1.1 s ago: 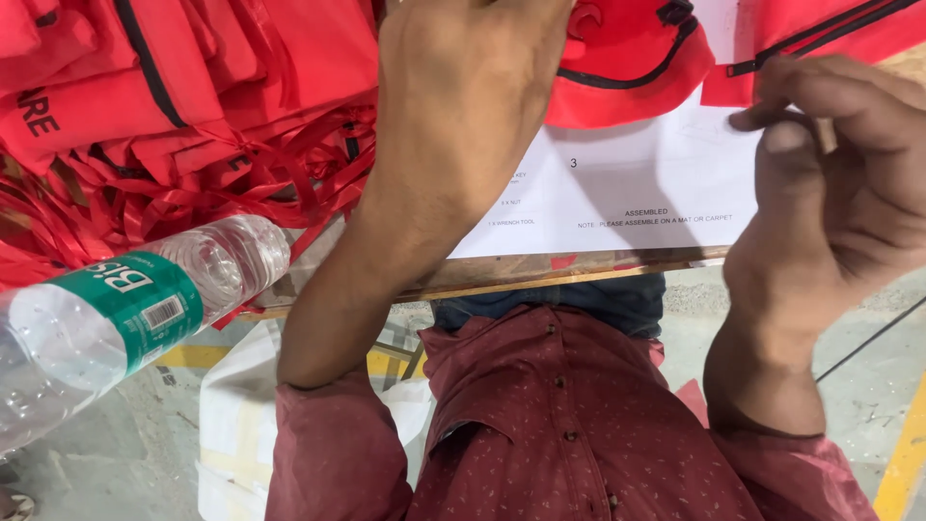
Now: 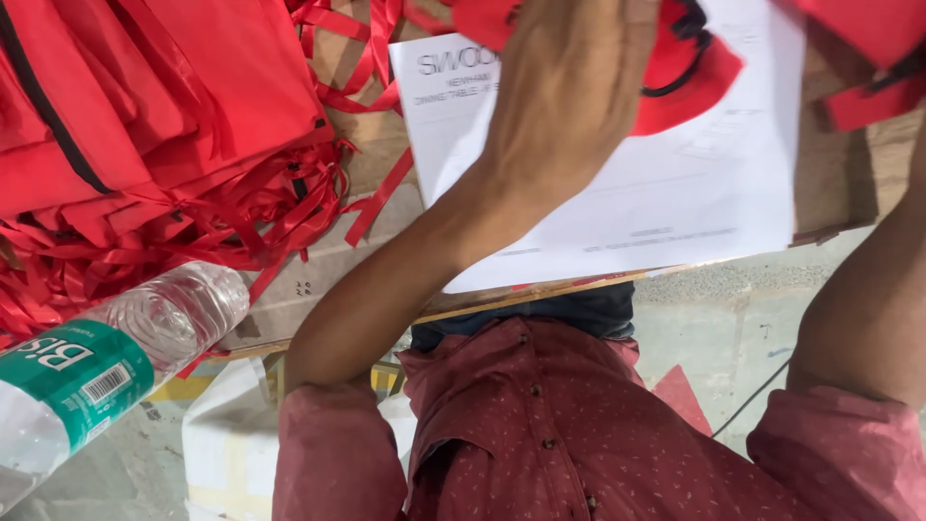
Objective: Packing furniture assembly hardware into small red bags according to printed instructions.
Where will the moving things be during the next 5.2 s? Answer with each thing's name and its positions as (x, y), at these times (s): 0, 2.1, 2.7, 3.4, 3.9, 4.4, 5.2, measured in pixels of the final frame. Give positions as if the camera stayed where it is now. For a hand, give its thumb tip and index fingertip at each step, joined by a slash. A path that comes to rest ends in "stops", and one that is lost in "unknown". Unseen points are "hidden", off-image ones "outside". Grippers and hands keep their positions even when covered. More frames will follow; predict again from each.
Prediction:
red zippered hardware bag: (666, 61) (668, 41) stops
white maintenance instruction sheet: hidden hidden (432, 360) (467, 442) (492, 451) (596, 394) (433, 412)
white assembly instruction sheet: (637, 174) (637, 174) (637, 174) (637, 174) (573, 170) (520, 341) (474, 267)
left hand: outside (445, 104)/(391, 60) (414, 387)/(421, 377) (433, 455)/(438, 444) (464, 445)/(471, 428) (476, 391)/(478, 350) (370, 316)/(372, 278)

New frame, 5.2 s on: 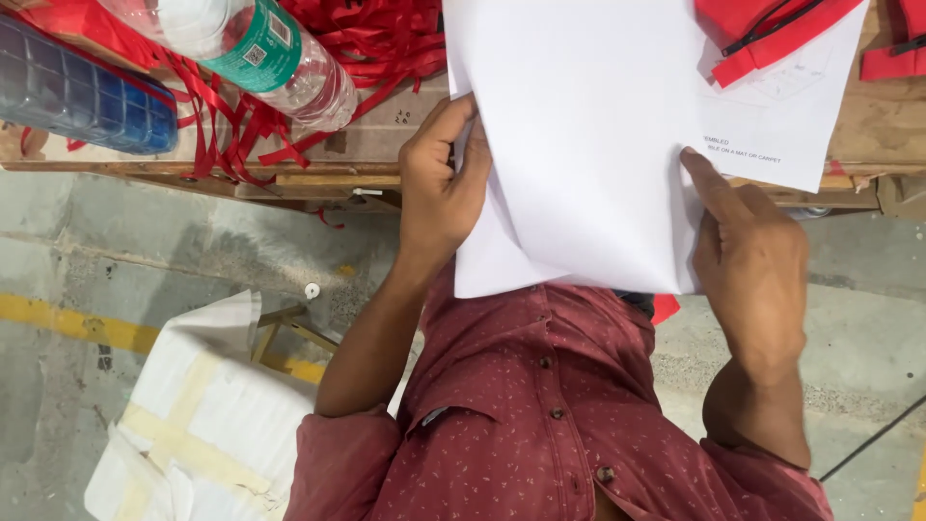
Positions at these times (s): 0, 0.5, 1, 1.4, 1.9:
white maintenance instruction sheet: (499, 260) (573, 152) (682, 128) (668, 63) (644, 53)
white assembly instruction sheet: (579, 137) (593, 104) (682, 105) (666, 56) (642, 50)
left hand: (489, 124)/(504, 89) (536, 147)/(502, 84) (560, 125)/(559, 30) (538, 53)/outside (508, 57)/(454, 6)
right hand: (714, 214)/(697, 157) (666, 203)/(703, 154) (849, 60)/(826, 63) (842, 39)/(878, 24) (830, 40)/outside

